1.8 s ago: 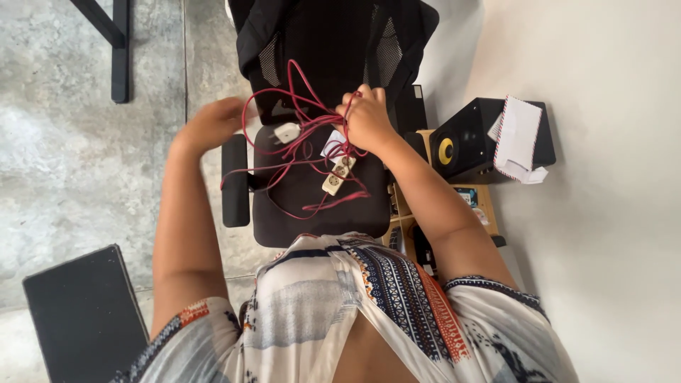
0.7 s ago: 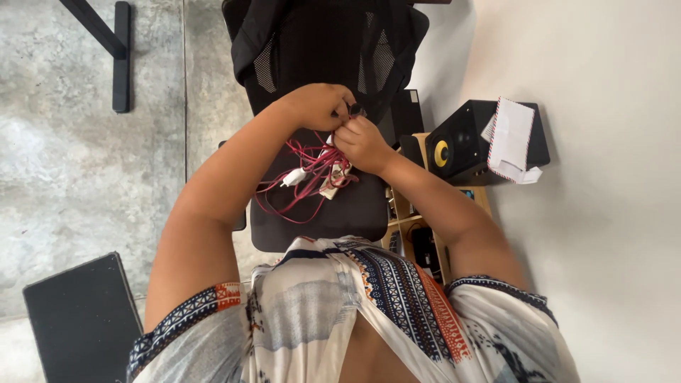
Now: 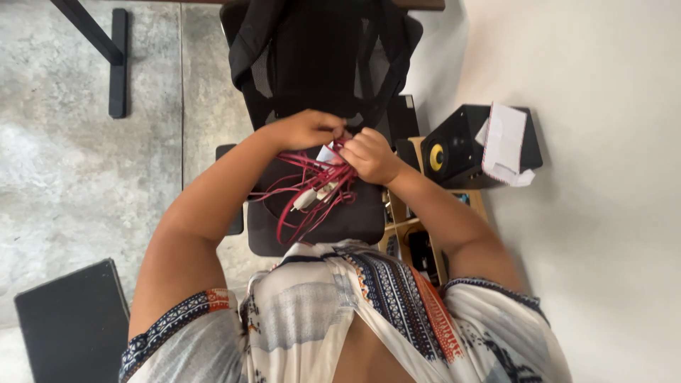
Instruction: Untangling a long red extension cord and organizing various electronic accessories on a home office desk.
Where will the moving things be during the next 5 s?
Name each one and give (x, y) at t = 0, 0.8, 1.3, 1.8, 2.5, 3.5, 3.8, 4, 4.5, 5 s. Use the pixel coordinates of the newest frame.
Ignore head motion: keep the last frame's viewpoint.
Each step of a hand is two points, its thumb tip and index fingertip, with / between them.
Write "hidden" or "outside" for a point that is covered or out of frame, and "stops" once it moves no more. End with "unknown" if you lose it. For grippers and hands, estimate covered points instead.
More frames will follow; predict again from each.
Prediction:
red extension cord with white plug and socket strip: (317, 181) (269, 170) (228, 196) (290, 178) (371, 110) (349, 113) (356, 119) (358, 121) (334, 116) (303, 126)
left hand: (333, 138)/(334, 140) (260, 127)/(264, 139) (201, 177)/(211, 174) (270, 162)/(272, 159) (298, 105)/(304, 115) (332, 144)/(323, 133) (344, 130)/(347, 120) (355, 146)/(352, 131) (300, 129)/(303, 114) (290, 105)/(286, 84)
right hand: (342, 161)/(344, 154) (274, 141)/(279, 136) (239, 172)/(229, 163) (308, 147)/(307, 146) (415, 76)/(415, 70) (393, 6)/(396, 11) (395, 14)/(394, 31) (401, 15)/(400, 33) (431, 45)/(428, 61) (341, 149)/(338, 155)

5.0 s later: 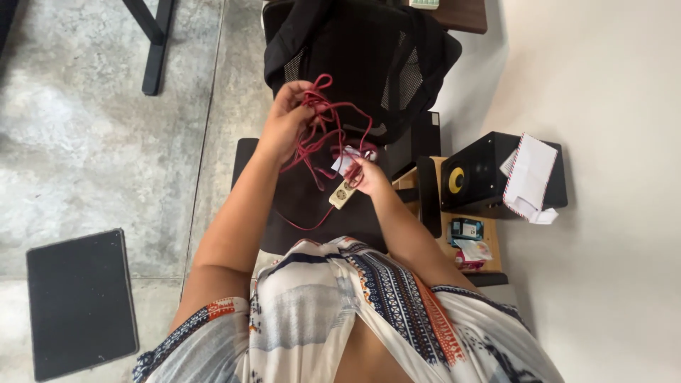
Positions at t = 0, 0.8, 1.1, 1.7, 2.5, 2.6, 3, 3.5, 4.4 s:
red extension cord with white plug and socket strip: (321, 128) (330, 135) (312, 134) (332, 127) (345, 147) (345, 147) (336, 131) (332, 118) (333, 125)
left hand: (310, 107)/(309, 85) (323, 119)/(325, 94) (299, 128)/(307, 108) (322, 107)/(326, 82) (317, 98)/(314, 95) (304, 87)/(298, 87) (280, 73)/(286, 82) (350, 123)/(339, 99) (324, 97)/(333, 108)
right hand: (356, 155)/(352, 160) (349, 123)/(360, 119) (468, 76)/(462, 77) (345, 132)/(341, 127) (377, 121)/(375, 119) (378, 135)/(374, 135) (383, 113)/(376, 114) (381, 91)/(374, 98) (367, 96)/(367, 87)

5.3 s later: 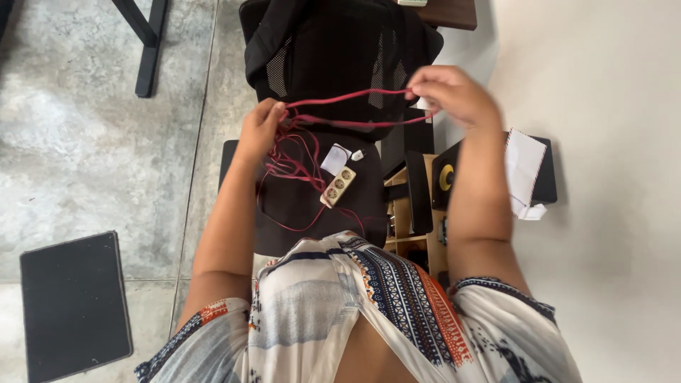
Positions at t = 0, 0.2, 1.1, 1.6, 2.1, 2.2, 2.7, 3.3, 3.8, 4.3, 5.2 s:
red extension cord with white plug and socket strip: (298, 138) (306, 130) (311, 146) (317, 159) (320, 144) (323, 147) (316, 151) (301, 160) (289, 144) (297, 159) (298, 149)
left hand: (284, 105)/(285, 116) (292, 103)/(301, 108) (308, 100)/(308, 117) (322, 115)/(324, 127) (314, 114)/(320, 127) (322, 103)/(325, 116) (312, 114)/(314, 127) (321, 112)/(319, 122) (287, 91)/(290, 106) (304, 98)/(303, 113) (308, 93)/(310, 106)
right hand: (414, 91)/(412, 91) (418, 89)/(421, 78) (430, 98)/(423, 111) (334, 133)/(339, 119) (448, 94)/(444, 97) (409, 116)/(413, 101) (353, 122)/(359, 123) (317, 135)/(327, 138) (430, 115)/(429, 112) (315, 135)/(317, 144) (383, 93)/(381, 108)

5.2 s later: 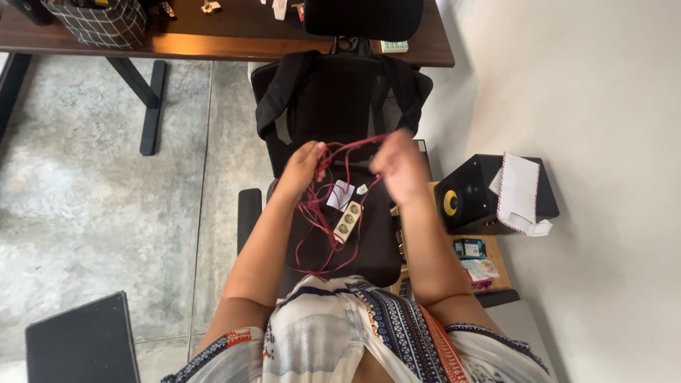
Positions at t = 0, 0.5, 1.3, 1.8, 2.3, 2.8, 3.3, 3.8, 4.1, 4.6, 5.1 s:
red extension cord with white plug and socket strip: (319, 197) (319, 202) (314, 199) (327, 200) (312, 194) (322, 200) (304, 196) (324, 192) (319, 195) (336, 188) (337, 177)
left hand: (322, 144)/(325, 155) (325, 137)/(328, 149) (311, 138)/(315, 150) (329, 132)/(334, 143) (293, 134)/(299, 146) (320, 128)/(324, 140) (286, 139)/(291, 149) (307, 121)/(313, 134) (310, 125)/(316, 138) (318, 142)/(333, 148) (311, 139)/(321, 139)
right hand: (395, 140)/(394, 153) (365, 159)/(376, 139) (531, 142)/(520, 149) (350, 153)/(356, 162) (539, 109)/(520, 123) (324, 155)/(332, 156) (623, 78)/(595, 94) (353, 153)/(355, 124) (332, 138)/(336, 141) (438, 58)/(427, 83) (458, 89)/(450, 110)

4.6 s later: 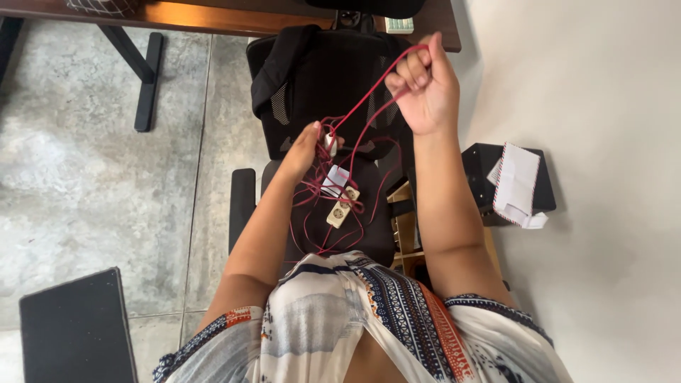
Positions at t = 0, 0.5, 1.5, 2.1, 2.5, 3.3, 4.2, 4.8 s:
red extension cord with white plug and socket strip: (330, 170) (332, 159) (320, 171) (313, 192) (307, 183) (310, 167) (324, 162) (320, 159)
left hand: (315, 122)/(330, 129) (307, 118)/(318, 119) (312, 129)/(310, 134) (306, 130)/(306, 137) (285, 121)/(297, 120) (269, 100)/(308, 89) (313, 120)/(318, 122) (277, 102)/(281, 118)
right hand: (442, 36)/(430, 63) (462, 73)/(452, 95) (338, 120)/(341, 128) (301, 157)/(308, 152) (376, 120)/(375, 134) (336, 140)/(331, 138) (382, 94)/(382, 96) (399, 91)/(396, 94)

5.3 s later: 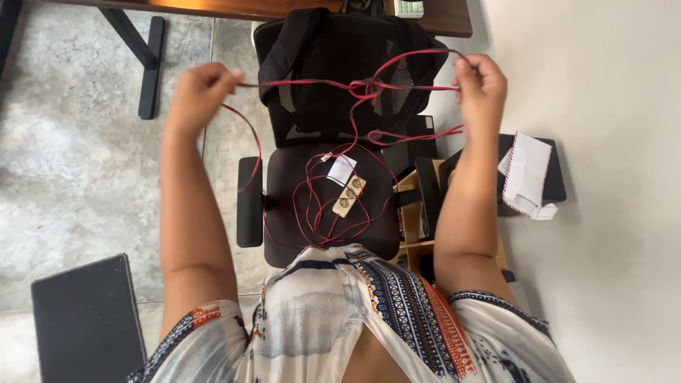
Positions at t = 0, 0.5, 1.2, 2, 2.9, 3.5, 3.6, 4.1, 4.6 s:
red extension cord with white plug and socket strip: (353, 133) (358, 127) (360, 132) (352, 127) (358, 131) (364, 128) (364, 128) (365, 142) (343, 128)
left hand: (238, 73)/(232, 90) (266, 76)/(266, 77) (356, 111)/(358, 79) (337, 91)/(332, 86) (324, 104)/(312, 82) (320, 110)/(322, 106) (317, 111)/(318, 106) (356, 143)/(366, 111) (283, 84)/(281, 77)
right hand: (458, 60)/(454, 63) (470, 50)/(465, 56) (451, 49)/(445, 50) (445, 90)/(440, 97) (451, 74)/(442, 106) (484, 87)/(481, 108) (485, 91)/(482, 110) (456, 81)/(456, 100) (490, 97)/(480, 121)

